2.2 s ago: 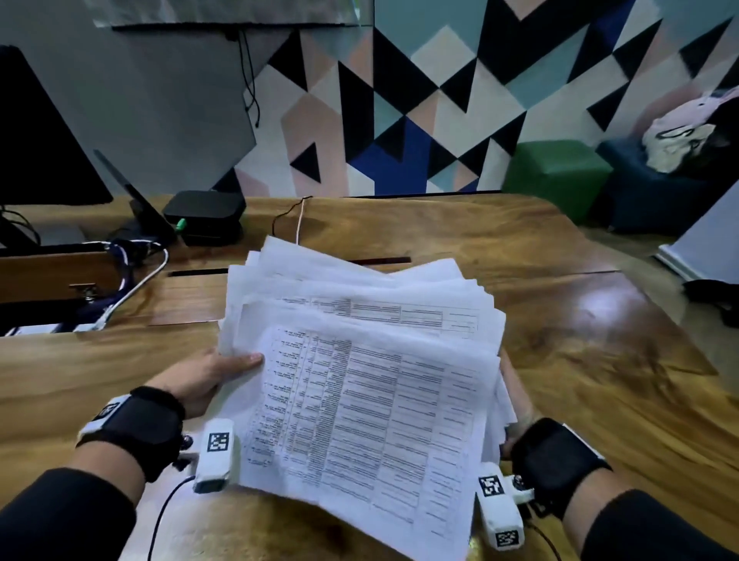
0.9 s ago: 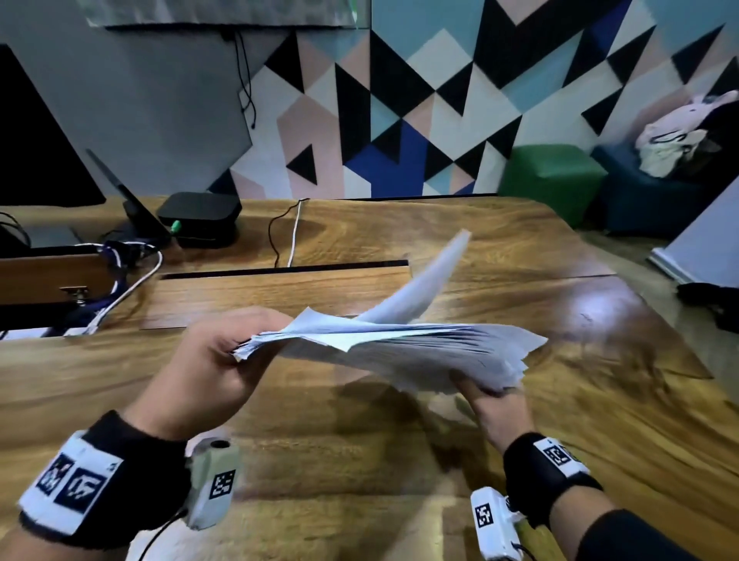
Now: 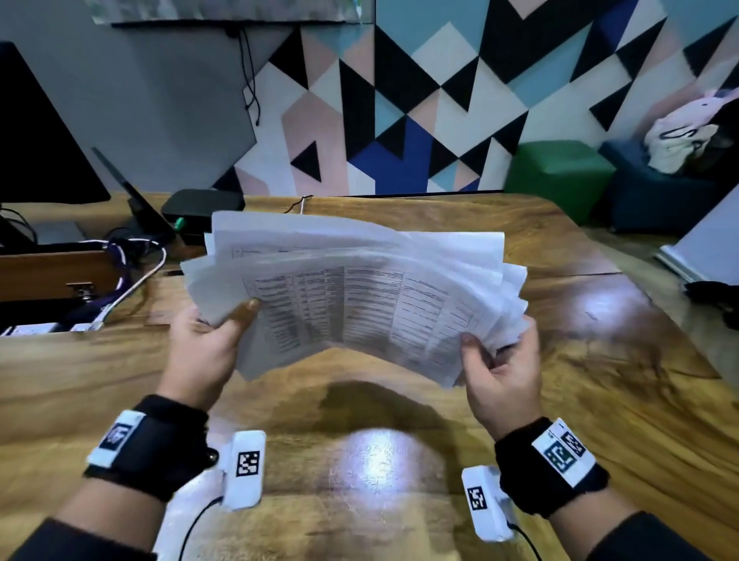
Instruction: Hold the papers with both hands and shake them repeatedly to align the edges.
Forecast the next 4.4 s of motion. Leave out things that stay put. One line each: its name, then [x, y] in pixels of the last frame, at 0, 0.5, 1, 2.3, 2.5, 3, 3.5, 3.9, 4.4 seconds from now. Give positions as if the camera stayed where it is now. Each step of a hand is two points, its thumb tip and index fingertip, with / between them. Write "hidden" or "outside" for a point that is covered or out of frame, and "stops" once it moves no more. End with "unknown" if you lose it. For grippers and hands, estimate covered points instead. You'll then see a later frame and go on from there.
stack of printed white papers: [358, 295] [362, 346] [371, 339] [377, 364] [391, 361] [404, 298] [410, 282] [408, 276] [389, 341]
left hand: [253, 305]/[252, 287] [273, 364]/[269, 354] [281, 364]/[278, 351] [330, 385]/[331, 368] [321, 401]/[328, 383] [325, 331]/[336, 318] [353, 388]/[354, 364] [339, 333]/[336, 331] [331, 363]/[328, 364]
right hand: [465, 335]/[486, 311] [464, 358]/[464, 360] [459, 362]/[458, 358] [417, 377]/[402, 380] [431, 376]/[424, 364] [446, 325]/[446, 318] [460, 298]/[455, 297] [457, 303]/[453, 286] [450, 366]/[444, 355]

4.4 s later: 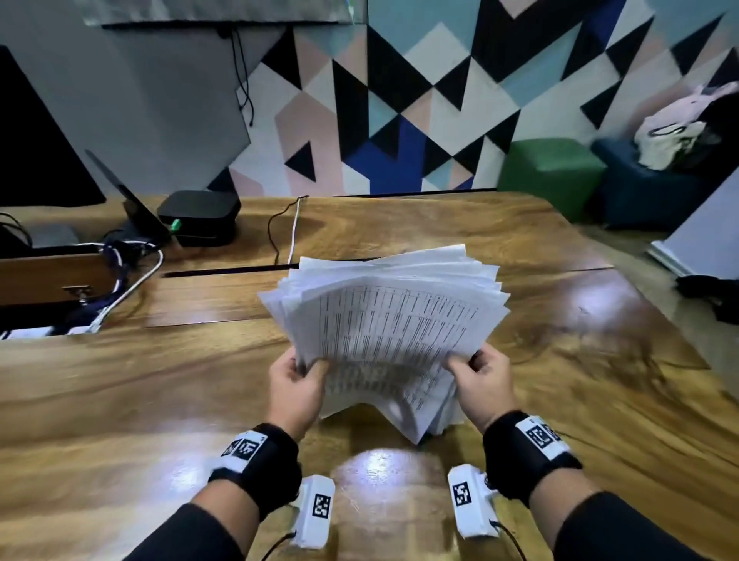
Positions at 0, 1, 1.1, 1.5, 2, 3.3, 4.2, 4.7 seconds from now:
stack of printed white papers: [387, 338] [410, 331] [407, 351] [398, 334] [417, 340] [363, 353] [399, 402] [399, 464]
left hand: [331, 360]/[328, 361] [345, 347]/[341, 337] [339, 354]/[334, 343] [325, 358]/[331, 358] [348, 368]/[351, 361] [341, 367]/[341, 357] [329, 393]/[323, 384] [317, 434]/[326, 434]
right hand: [447, 360]/[441, 350] [482, 336]/[478, 327] [477, 343]/[473, 339] [470, 345]/[464, 353] [489, 357]/[482, 360] [466, 400]/[469, 397] [482, 399]/[480, 398] [486, 442]/[484, 444]

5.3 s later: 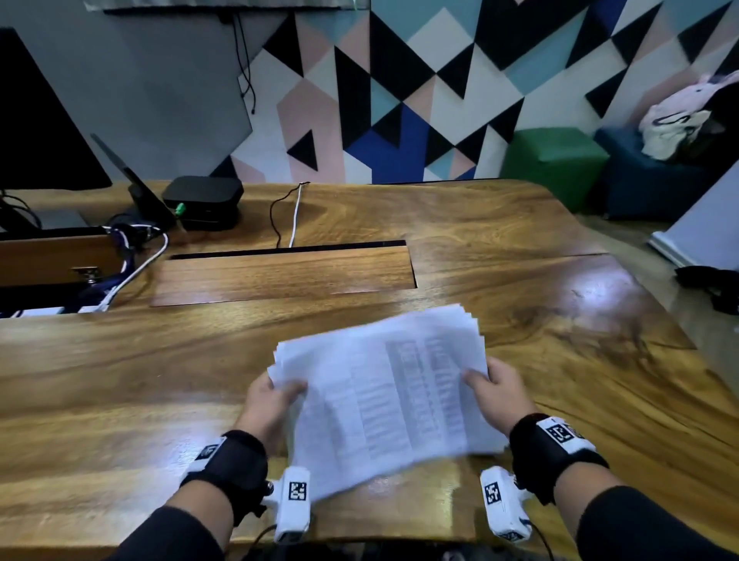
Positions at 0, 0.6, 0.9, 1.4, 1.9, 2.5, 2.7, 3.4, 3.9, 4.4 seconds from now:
stack of printed white papers: [385, 399] [387, 356] [388, 363] [383, 352] [381, 364] [386, 344] [388, 326] [391, 332] stops
left hand: [304, 386]/[307, 374] [302, 356]/[297, 350] [288, 363]/[293, 348] [279, 355]/[284, 346] [289, 370]/[293, 359] [354, 325]/[360, 307] [343, 313]/[348, 304] [333, 318]/[326, 304] [328, 297]/[324, 288] [326, 301]/[326, 283]
right hand: [464, 373]/[458, 374] [481, 341]/[482, 337] [483, 349]/[480, 339] [477, 344]/[477, 334] [466, 366]/[464, 358] [454, 294]/[455, 297] [473, 280]/[476, 271] [452, 313]/[455, 290] [457, 294]/[450, 282] [454, 293]/[459, 275]

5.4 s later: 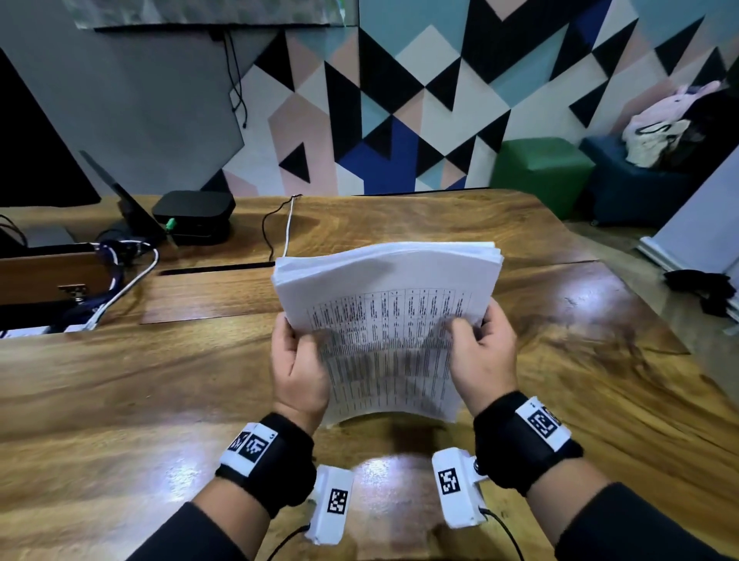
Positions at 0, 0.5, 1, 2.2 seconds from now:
stack of printed white papers: [389, 332] [387, 342] [382, 338] [387, 413]
left hand: [316, 336]/[320, 310] [318, 356]/[329, 336] [324, 358]/[330, 358] [314, 452]/[325, 462]
right hand: [455, 320]/[451, 305] [446, 350]/[442, 328] [442, 356]/[438, 351] [443, 443]/[446, 455]

